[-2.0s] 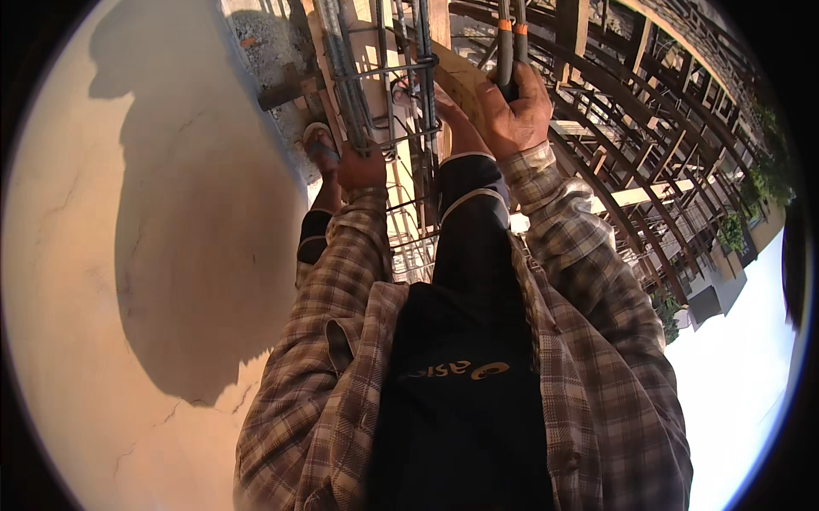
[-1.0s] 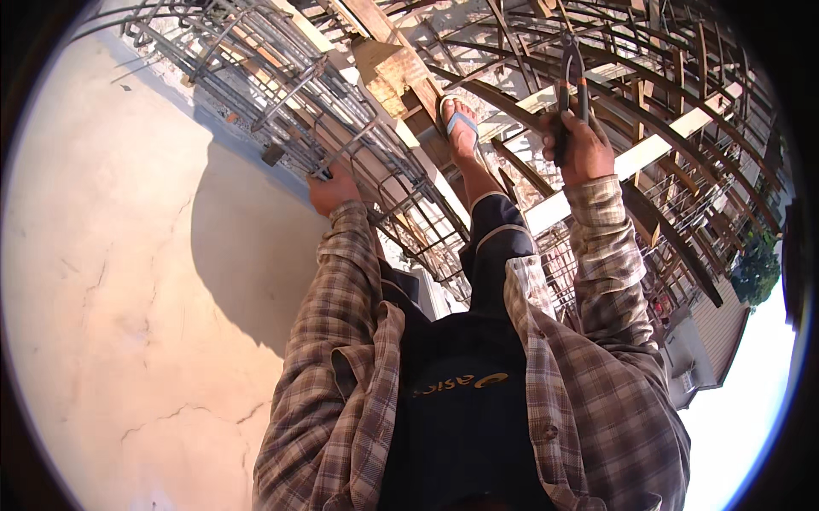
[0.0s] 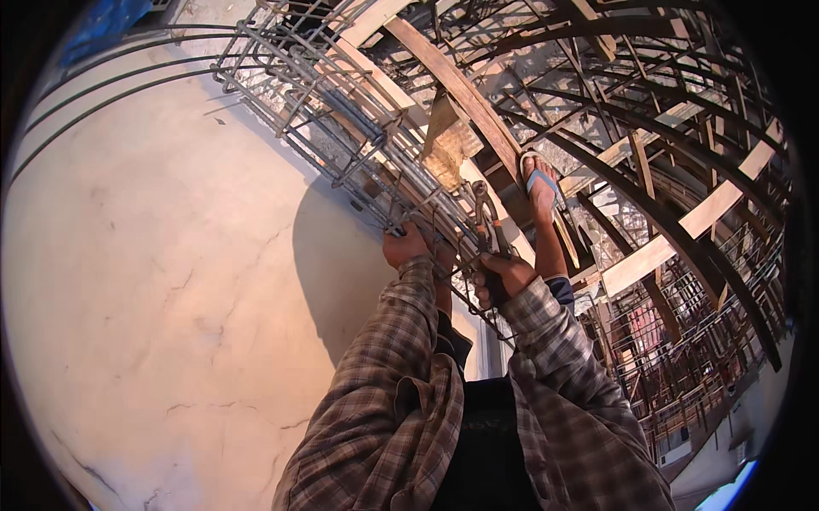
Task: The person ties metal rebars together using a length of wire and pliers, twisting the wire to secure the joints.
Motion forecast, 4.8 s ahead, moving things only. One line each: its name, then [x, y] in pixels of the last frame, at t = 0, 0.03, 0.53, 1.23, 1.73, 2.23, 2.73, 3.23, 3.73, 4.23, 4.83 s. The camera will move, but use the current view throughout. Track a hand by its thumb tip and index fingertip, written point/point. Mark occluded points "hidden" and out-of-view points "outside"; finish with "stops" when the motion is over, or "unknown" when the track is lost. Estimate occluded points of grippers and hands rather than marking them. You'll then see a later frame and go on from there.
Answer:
pliers with black and orange handles: [488, 234] [508, 229] [526, 234] [493, 242] [569, 339] [486, 374] [473, 420] [508, 235] [501, 199] [577, 181] [500, 238]
length of thin tie wire: hidden hidden hidden hidden hidden hidden hidden hidden hidden [373, 202] [338, 317]
left hand: [409, 221]/[399, 229] [411, 223]/[401, 231] [414, 218]/[403, 226] [419, 217]/[403, 222] [407, 218]/[399, 224] [406, 214]/[401, 221] [408, 215]/[402, 219] [407, 214]/[405, 220] [401, 204]/[390, 210] [368, 202]/[390, 197] [345, 315]/[371, 314]
right hand: [491, 255]/[487, 266] [501, 250]/[497, 261] [520, 266]/[526, 260] [484, 278]/[492, 287] [577, 369]/[595, 349] [512, 387]/[513, 371] [489, 406]/[476, 391] [530, 272]/[524, 260] [513, 242]/[514, 237] [568, 204]/[569, 191] [504, 250]/[492, 230]

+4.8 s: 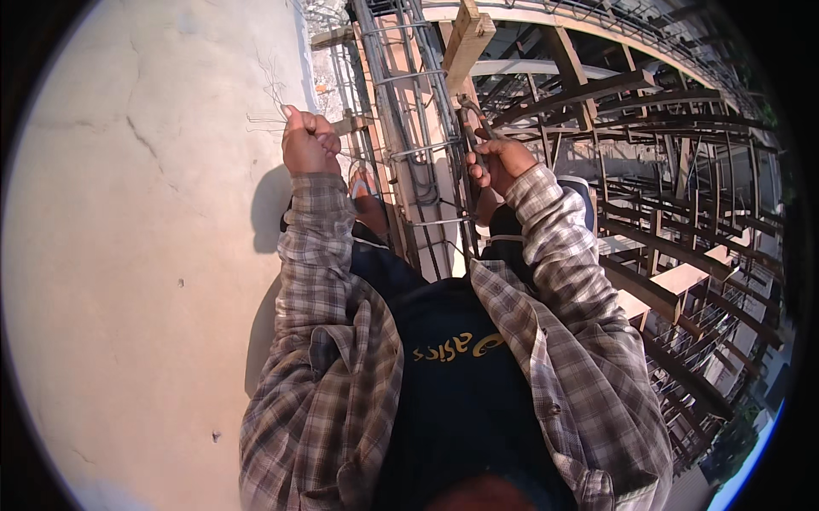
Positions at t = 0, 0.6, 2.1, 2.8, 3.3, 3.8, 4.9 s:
pliers with black and orange handles: [476, 138] [482, 163] [459, 190] [529, 135] [634, 34] [548, 26] [519, 38]
length of thin tie wire: [278, 102] [271, 128] [301, 144] [303, 119] [291, 117] hidden [275, 27]
left hand: [284, 107]/[309, 128] [278, 147]/[302, 163] [301, 139]/[330, 155] [297, 124]/[328, 140] [300, 118]/[303, 128] [308, 165]/[293, 165] [299, 83]/[314, 68]
right hand: [478, 147]/[469, 134] [470, 214]/[473, 186] [433, 223]/[430, 226] [498, 180]/[499, 186] [601, 20]/[591, 14] [541, 22]/[533, 20] [508, 65]/[529, 56]

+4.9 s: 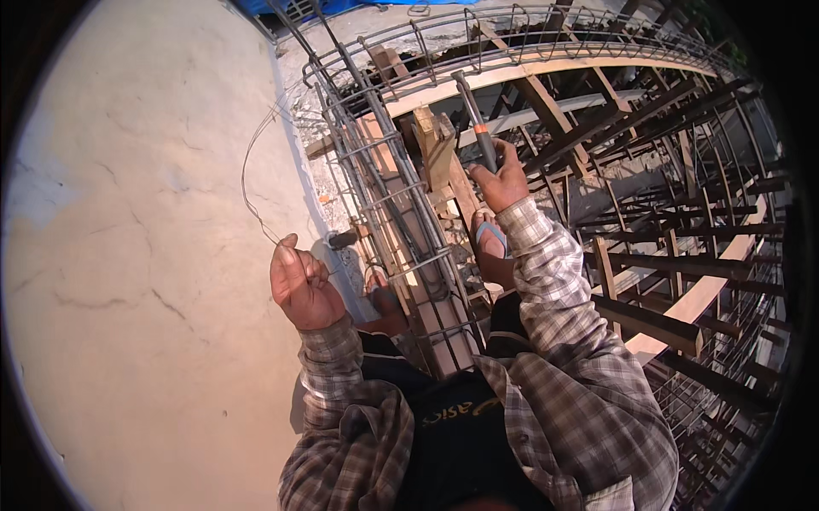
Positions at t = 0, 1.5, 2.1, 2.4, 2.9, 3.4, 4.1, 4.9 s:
pliers with black and orange handles: [480, 128] [442, 133] stops
length of thin tie wire: [250, 202] [429, 332] [465, 306] [389, 238] [414, 247] [417, 257] [409, 234] [410, 227]
left hand: [283, 253]/[294, 232] [318, 368]/[315, 355] [458, 313]/[461, 300] [317, 246]/[324, 241] [364, 236]/[363, 241] [400, 215]/[405, 211] [406, 223]/[408, 217] [404, 212]/[402, 208]
right hand: [475, 164]/[495, 143] [542, 282]/[568, 240] [466, 324]/[460, 283] [451, 242]/[451, 238] [435, 234]/[439, 230] [432, 240]/[432, 237] [428, 224]/[432, 223] [426, 226]/[432, 224]

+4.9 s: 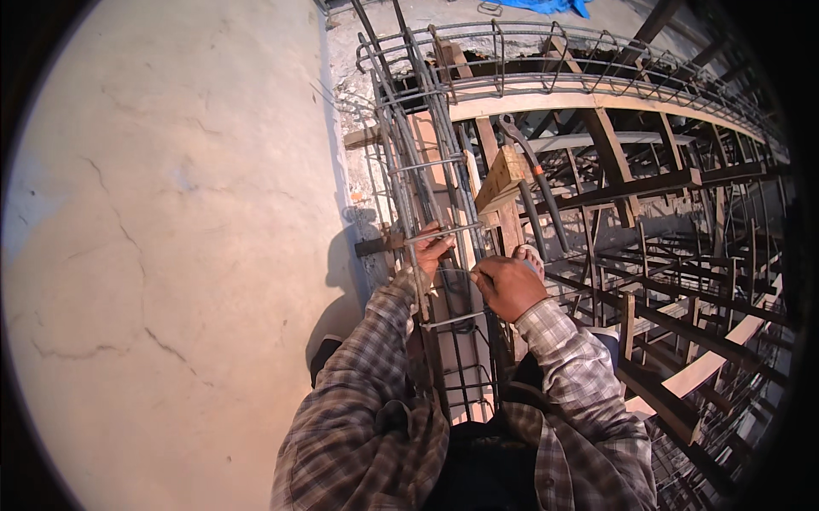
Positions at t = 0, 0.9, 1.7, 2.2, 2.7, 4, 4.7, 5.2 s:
length of thin tie wire: [456, 266] [440, 279] [459, 251] [468, 255] [459, 274] [442, 313] [440, 321] [442, 327]
left hand: [449, 240]/[447, 236] [411, 252]/[428, 246] [430, 251]/[437, 252] [427, 258]/[434, 258] [429, 266]/[436, 265] [432, 330]/[427, 321] [426, 319]/[434, 323] [431, 322]/[437, 319]
right hand: [479, 278]/[484, 276] [449, 281]/[446, 286] [487, 259]/[483, 262] [500, 255]/[494, 249] [483, 280]/[485, 278] [463, 304]/[461, 302] [452, 317]/[456, 313] [445, 338]/[447, 325]

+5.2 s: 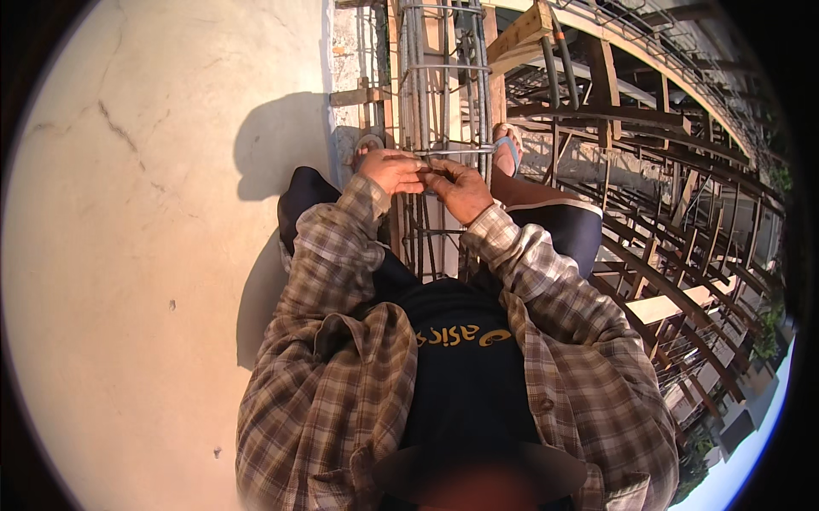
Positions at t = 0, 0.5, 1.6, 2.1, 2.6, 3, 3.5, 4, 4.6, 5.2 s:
left hand: [413, 157]/[417, 158] [416, 154]/[421, 158] [405, 173]/[410, 170] [424, 121]/[424, 122] [428, 138]/[430, 127] [429, 132]/[431, 133] [395, 181]/[402, 177] [404, 169]/[410, 169] [405, 168]/[409, 166] [398, 162]/[398, 163]
right hand: [428, 172]/[429, 163] [443, 173]/[438, 163] [430, 146]/[437, 142] [431, 165]/[430, 161] [422, 174]/[437, 153] [427, 174]/[422, 155] [430, 173]/[424, 156] [434, 165]/[425, 154] [435, 167]/[428, 163] [440, 156]/[440, 156]

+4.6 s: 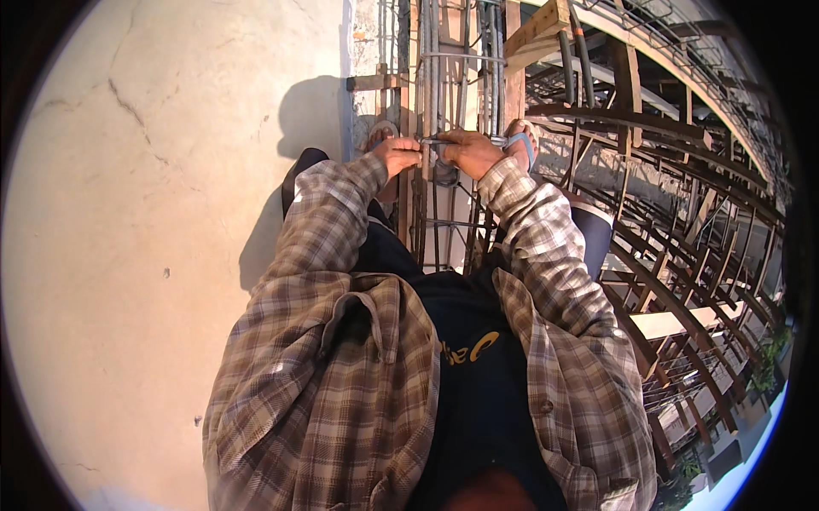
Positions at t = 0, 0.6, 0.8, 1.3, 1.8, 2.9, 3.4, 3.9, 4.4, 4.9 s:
pliers with black and orange handles: [573, 43] [573, 43] [573, 43] [573, 43] [573, 43] [578, 55] [522, 172] [469, 198] [462, 209] [495, 174]
length of thin tie wire: [429, 142] [428, 142] [431, 146] [431, 154] [449, 151] [428, 163] [436, 149] [441, 150] [429, 147] [444, 143]
left hand: [419, 157]/[423, 155] [412, 151]/[412, 151] [420, 138]/[423, 143] [431, 138]/[431, 146] [439, 137]/[442, 143] [428, 166]/[429, 173] [436, 159]/[438, 163] [438, 159]/[437, 162] [448, 150]/[468, 173] [489, 142]/[497, 160]
right hand: [448, 158]/[442, 154] [453, 147]/[453, 147] [440, 165]/[436, 162] [438, 170]/[441, 164] [462, 172]/[463, 166] [572, 66]/[582, 33] [519, 195]/[510, 179] [468, 222]/[463, 206] [446, 192]/[438, 198] [520, 203]/[531, 187]

